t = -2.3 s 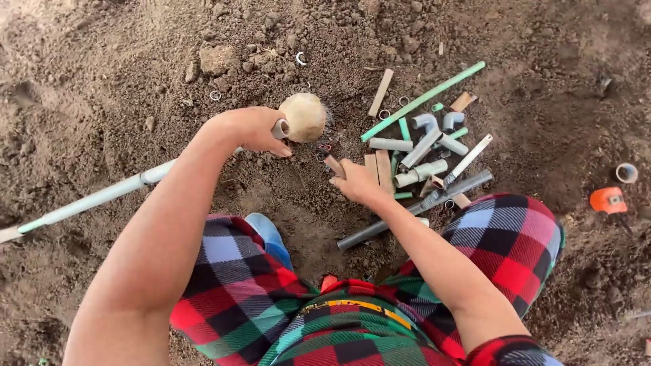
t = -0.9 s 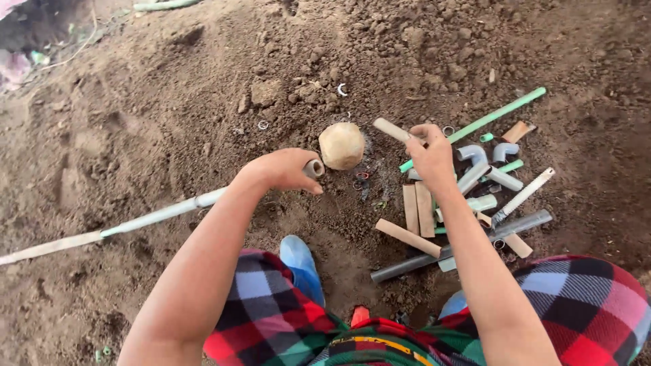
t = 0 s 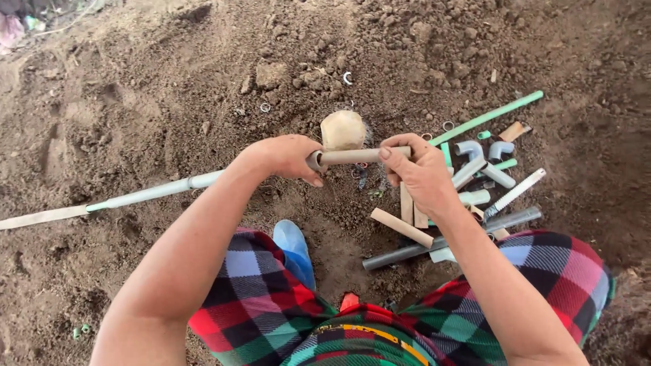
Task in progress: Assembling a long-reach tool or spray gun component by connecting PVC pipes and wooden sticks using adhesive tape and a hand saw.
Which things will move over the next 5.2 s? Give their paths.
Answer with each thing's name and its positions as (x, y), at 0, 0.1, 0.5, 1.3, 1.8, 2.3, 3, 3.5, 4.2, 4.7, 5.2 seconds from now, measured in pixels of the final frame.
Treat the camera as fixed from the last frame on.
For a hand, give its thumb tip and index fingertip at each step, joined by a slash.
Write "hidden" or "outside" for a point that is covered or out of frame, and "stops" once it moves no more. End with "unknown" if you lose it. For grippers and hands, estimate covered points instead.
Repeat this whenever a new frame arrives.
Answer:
long light gray pipe with hose end: (168, 189) (169, 187) (169, 188) (177, 189) (192, 190) (177, 188) (161, 195) (163, 200) (175, 192) stops
short gray-brown tube: (364, 156) (365, 156) (352, 165) (356, 158) (357, 152) (351, 141) (349, 138) (352, 139) (346, 147) stops
short light gray PVC pipe: (468, 171) (468, 171) (468, 171) (468, 171) (461, 174) (456, 177) (461, 124) (433, 122) (395, 133) stops
left hand: (323, 191)/(319, 166) (321, 190)/(319, 165) (319, 200)/(321, 176) (332, 186)/(325, 162) (339, 169)/(331, 153) (338, 160)/(327, 137) (341, 148)/(334, 133) (342, 149)/(336, 137) (363, 152)/(354, 141) (329, 164)/(328, 142) (334, 164)/(334, 140)
right hand: (381, 149)/(385, 145) (378, 153)/(382, 147) (362, 168)/(363, 155) (351, 154)/(355, 152) (424, 140)/(427, 125) (463, 173)/(461, 181) (478, 117)/(488, 111) (447, 117)/(459, 107) (397, 130)/(411, 121) (401, 132)/(413, 123) (402, 130)/(413, 120)

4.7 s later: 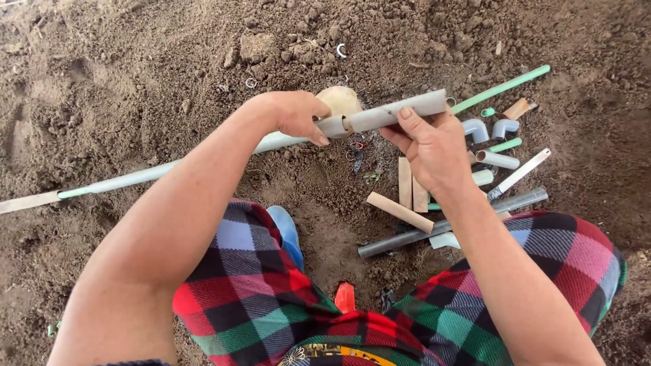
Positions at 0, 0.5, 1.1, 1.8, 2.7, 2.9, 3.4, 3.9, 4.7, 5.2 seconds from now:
long light gray pipe with hose end: (153, 174) (154, 173) (143, 185) (268, 138) (260, 135) (258, 136) (264, 134) (149, 171) (135, 170) (143, 167)
short gray-brown tube: (347, 124) (349, 119) (368, 104) (374, 96) (365, 88) (364, 88) (367, 91) (363, 100) (358, 100) (363, 102)
short tan hose piece: (400, 211) (400, 211) (400, 211) (400, 211) (385, 190) (390, 193) (381, 194) stops
short light gray PVC pipe: (398, 111) (400, 107) (444, 89) (468, 154) (421, 172) stops
dark gray PVC pipe: (446, 226) (446, 226) (446, 226) (446, 226) (446, 226) (446, 226) (464, 209) (631, 125) (581, 61) (569, 65)
left hand: (326, 147)/(325, 125) (332, 145)/(331, 122) (355, 118)/(352, 113) (355, 115)/(350, 111) (343, 108)/(335, 102) (343, 109)/(335, 100) (348, 109)/(339, 102) (348, 116)/(343, 113) (339, 114)/(337, 111) (347, 118)/(340, 117)
right hand: (404, 106)/(416, 97) (405, 103)/(416, 93) (476, 90)/(471, 79) (437, 178)/(448, 158) (400, 204)/(402, 193) (410, 208)/(416, 207) (410, 217)/(417, 226) outside (519, 65)/(523, 68) (510, 71)/(500, 77)

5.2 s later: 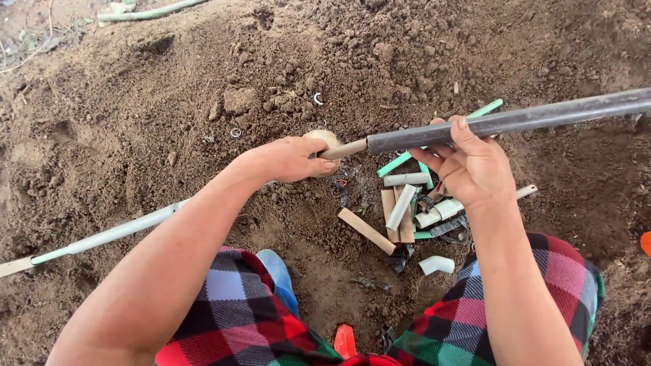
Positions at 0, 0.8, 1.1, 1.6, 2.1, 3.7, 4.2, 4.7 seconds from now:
long light gray pipe with hose end: (137, 225) (136, 226) (135, 229) (136, 228) (133, 228) (138, 236) (134, 237) (134, 244)
dark gray PVC pipe: (509, 121) (498, 124) (469, 128) (466, 127) (462, 130) (378, 155) (377, 149) (433, 138)
left hand: (333, 164)/(325, 163) (332, 169)/(325, 169) (334, 181)/(329, 170) (318, 188)/(322, 172) (321, 188)/(323, 175) (301, 188)/(293, 174) (299, 182)/(294, 175) (283, 184)/(285, 174)
right hand: (466, 119)/(458, 123) (447, 128)/(445, 125) (404, 141)/(409, 135) (396, 145)/(403, 136) (393, 146)/(398, 139) unknown

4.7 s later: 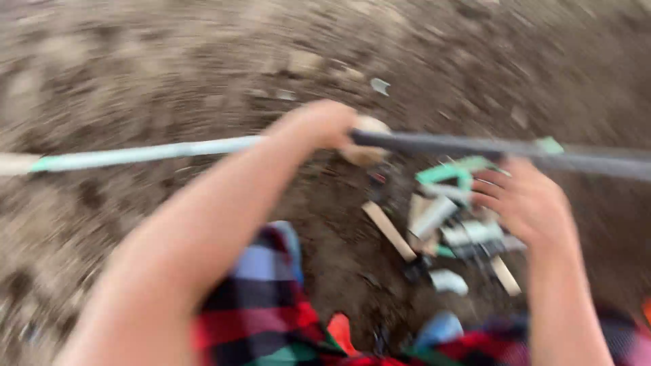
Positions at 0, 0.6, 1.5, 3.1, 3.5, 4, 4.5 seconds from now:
long light gray pipe with hose end: (173, 150) (282, 126) (305, 113) hidden hidden (261, 140) (261, 140)
dark gray PVC pipe: (498, 150) (430, 115) (415, 114) (428, 127) stops
left hand: (335, 143)/(339, 134) (322, 121)/(320, 108) (332, 110)/(331, 86) (478, 189)/(470, 180) (487, 182)/(483, 173) (480, 181)/(475, 173) (491, 180)/(487, 176)
right hand: (512, 159)/(485, 163) (469, 262)/(481, 245) (447, 292)/(460, 276) outside outside outside (638, 218)/(639, 216)

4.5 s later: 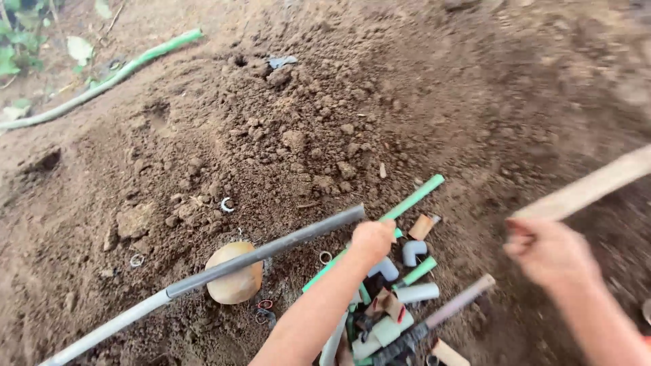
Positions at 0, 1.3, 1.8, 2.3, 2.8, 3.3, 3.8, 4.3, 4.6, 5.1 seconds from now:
long tan hose with black tape and elbow: (595, 183) hidden outside outside hidden outside outside hidden hidden hidden
left hand: (386, 235)/(382, 232) outside (186, 329)/(176, 290) outside/(241, 323) outside/(258, 353) outside/(251, 365) outside/(254, 356) outside outside outside
right hand: (520, 220)/(521, 217) outside/(599, 234) outside (425, 329)/(430, 323) outside outside outside outside outside outside

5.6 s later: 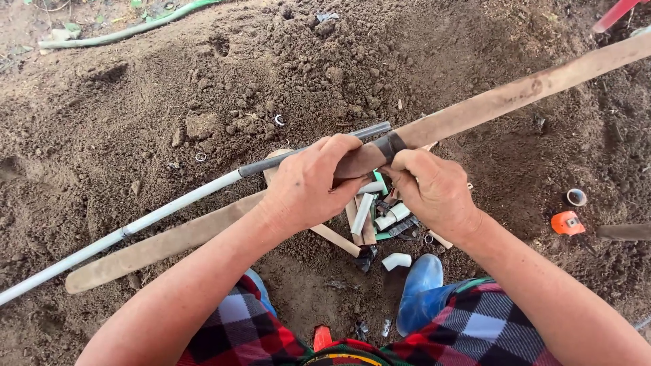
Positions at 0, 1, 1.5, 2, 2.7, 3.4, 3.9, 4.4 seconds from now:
long tan hose with black tape and elbow: (387, 148) (385, 150) (383, 145) (400, 160) (387, 160) (381, 152) stops
left hand: (361, 182)/(359, 145) (362, 185)/(359, 148) (363, 182)/(356, 151) (367, 175)/(375, 182) (373, 200)/(359, 157) (358, 179)/(348, 160) (361, 186)/(350, 171) (356, 184)/(350, 172)
right hand: (390, 167)/(393, 167) (389, 163)/(395, 152) (392, 159)/(397, 165) (440, 151)/(432, 113) (427, 142)/(420, 141) (392, 185)/(403, 160) (384, 172)/(378, 161) (380, 169)/(374, 157)

